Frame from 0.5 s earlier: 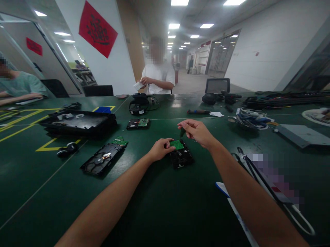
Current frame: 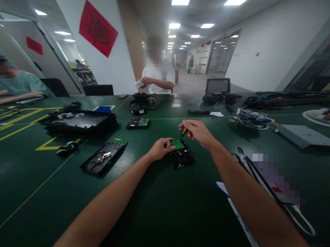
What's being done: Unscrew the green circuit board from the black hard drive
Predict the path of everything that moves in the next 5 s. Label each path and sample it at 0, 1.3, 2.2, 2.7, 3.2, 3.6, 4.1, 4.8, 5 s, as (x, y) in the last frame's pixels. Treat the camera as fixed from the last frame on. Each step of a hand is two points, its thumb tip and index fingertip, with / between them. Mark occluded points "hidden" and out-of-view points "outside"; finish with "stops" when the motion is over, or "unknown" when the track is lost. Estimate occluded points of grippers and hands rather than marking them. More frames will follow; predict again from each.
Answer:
right hand: (183, 122)/(179, 127) (183, 121)/(179, 124) (183, 122)/(182, 126) (182, 123)/(182, 125) (183, 121)/(180, 123) (184, 121)/(181, 124) (185, 120)/(184, 123) stops

